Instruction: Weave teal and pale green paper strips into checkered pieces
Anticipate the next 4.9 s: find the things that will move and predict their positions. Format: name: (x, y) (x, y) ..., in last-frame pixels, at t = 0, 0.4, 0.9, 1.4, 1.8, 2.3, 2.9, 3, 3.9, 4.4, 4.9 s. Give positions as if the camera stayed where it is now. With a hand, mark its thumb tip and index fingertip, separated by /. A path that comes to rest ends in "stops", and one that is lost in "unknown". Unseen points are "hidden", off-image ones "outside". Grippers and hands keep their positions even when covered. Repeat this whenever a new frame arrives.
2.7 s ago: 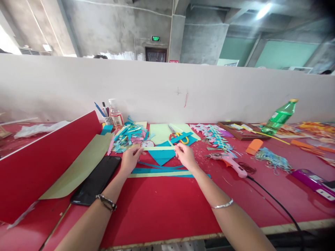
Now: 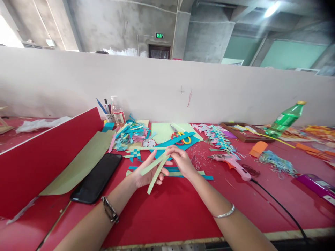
pale green paper strip: (158, 166) (158, 171) (167, 151) (161, 156) (162, 155) (163, 154) (163, 155) (163, 155) (161, 152) (161, 146) (161, 145)
left hand: (158, 152)/(172, 164) (167, 163)/(172, 166) (158, 153)/(156, 162) (159, 156)/(159, 159) (158, 154)/(157, 155) (157, 153)/(156, 154) (160, 156)/(161, 157) (160, 157)/(161, 157) (154, 151)/(154, 154) (147, 147)/(148, 149) (146, 146)/(147, 147)
right hand: (170, 153)/(168, 156) (170, 150)/(166, 148) (176, 146)/(174, 143) (166, 157)/(166, 161) (167, 155)/(167, 160) (168, 155)/(171, 160) (165, 157)/(166, 163) (166, 157)/(166, 163) (170, 153)/(169, 158) (178, 145)/(178, 148) (179, 143)/(178, 146)

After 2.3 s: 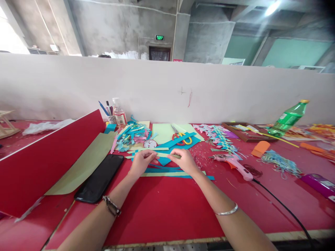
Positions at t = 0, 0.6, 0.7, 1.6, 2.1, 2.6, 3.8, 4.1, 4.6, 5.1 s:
pale green paper strip: (163, 155) (163, 155) (163, 155) (162, 153) (162, 146) (161, 146) (161, 149) stops
teal paper strip: (164, 168) (164, 168) (164, 168) (164, 168) (164, 168) (164, 168) (165, 165) (164, 155) (164, 152) (165, 158)
left hand: (158, 153)/(157, 155) (161, 157)/(162, 157) (161, 157)/(161, 158) (154, 151)/(155, 154) (148, 147)/(149, 149) (147, 147)/(148, 148) (158, 164)/(158, 165) (156, 158)/(158, 159) (154, 153)/(154, 156) (159, 159)/(159, 163)
right hand: (169, 155)/(171, 160) (166, 157)/(167, 164) (167, 157)/(167, 164) (170, 154)/(170, 158) (179, 145)/(178, 148) (180, 144)/(179, 146) (175, 150)/(171, 147) (169, 156)/(168, 158) (174, 152)/(165, 150) (175, 157)/(169, 160)

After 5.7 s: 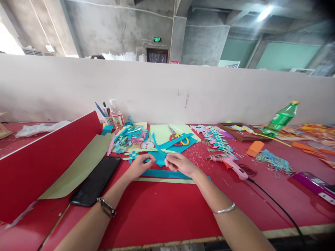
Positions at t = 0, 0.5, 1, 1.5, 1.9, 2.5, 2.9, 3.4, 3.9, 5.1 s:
teal paper strip: (160, 154) (154, 161) (161, 156) (158, 152) (159, 159) (159, 159) (159, 157) stops
left hand: (155, 160)/(154, 164) (153, 155)/(158, 157) (156, 160)/(157, 159) (153, 155)/(152, 159) (157, 160)/(157, 160) (158, 159)/(158, 157) (157, 158)/(157, 155) (155, 155)/(154, 162) (154, 155)/(153, 163) (154, 154)/(153, 160)
right hand: (167, 157)/(167, 167) (165, 161)/(167, 165) (166, 158)/(168, 158) (169, 153)/(169, 155) (164, 160)/(164, 163) (161, 161)/(164, 164) (162, 161)/(163, 165) (160, 165)/(159, 156) (161, 163)/(158, 155) (162, 160)/(161, 167)

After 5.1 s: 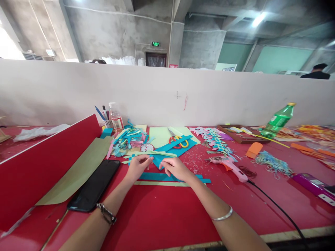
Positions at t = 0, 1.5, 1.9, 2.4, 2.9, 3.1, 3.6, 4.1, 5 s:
teal paper strip: (157, 160) (156, 150) (157, 150) (157, 156) (157, 155) (157, 158) (158, 158) (157, 159) (157, 150)
left hand: (154, 157)/(153, 162) (140, 149)/(142, 151) (141, 149)/(143, 151) (153, 156)/(155, 161) (150, 154)/(152, 159) (154, 158)/(156, 161) (154, 158)/(155, 160) (153, 158)/(154, 161) (140, 149)/(141, 150)
right hand: (162, 162)/(161, 170) (173, 150)/(171, 156) (175, 148)/(173, 156) (161, 160)/(159, 157) (165, 157)/(162, 157) (160, 161)/(157, 158) (161, 160)/(160, 164) (161, 161)/(160, 165) (175, 150)/(176, 155)

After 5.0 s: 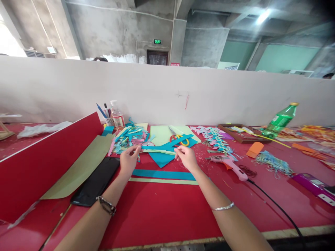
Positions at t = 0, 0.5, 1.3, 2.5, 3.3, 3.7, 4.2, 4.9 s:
teal paper strip: (158, 148) (158, 155) (159, 150) (164, 148) hidden hidden hidden hidden
pale green paper strip: (163, 181) (163, 181) (163, 181) (163, 181) (162, 168) (161, 161) (158, 163) (160, 166)
left hand: (140, 147)/(142, 148) (155, 156)/(156, 158) (145, 149)/(146, 149) (163, 180)/(164, 169) (160, 171)/(161, 172) (156, 162)/(157, 167) (159, 164)/(158, 173) (161, 168)/(161, 176)
right hand: (176, 148)/(176, 154) (163, 158)/(160, 154) (174, 149)/(175, 156) (176, 153)/(177, 153) (170, 155)/(169, 159) (169, 157)/(162, 160) (169, 169)/(165, 165) (166, 169)/(164, 166)

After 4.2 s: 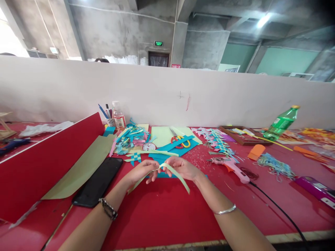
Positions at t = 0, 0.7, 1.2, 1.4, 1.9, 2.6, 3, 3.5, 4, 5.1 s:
pale green paper strip: (163, 165) (165, 169) (169, 172) (168, 172) (156, 178) (166, 161) (162, 168) (165, 163) (163, 161) (162, 158)
left hand: (161, 166)/(160, 175) (163, 171)/(164, 179) (166, 174)/(167, 183) (165, 173)/(166, 182) (163, 167)/(165, 176) (161, 164)/(161, 171) (162, 167)/(159, 174) (161, 164)/(161, 169) (161, 164)/(160, 166) (160, 160)/(159, 165)
right hand: (172, 171)/(167, 167) (169, 171)/(166, 168) (167, 174)/(165, 175) (167, 171)/(167, 176) (166, 163)/(171, 167) (170, 158)/(169, 158) (167, 163)/(164, 163) (169, 160)/(168, 164) (164, 161)/(166, 167) (163, 159)/(163, 167)

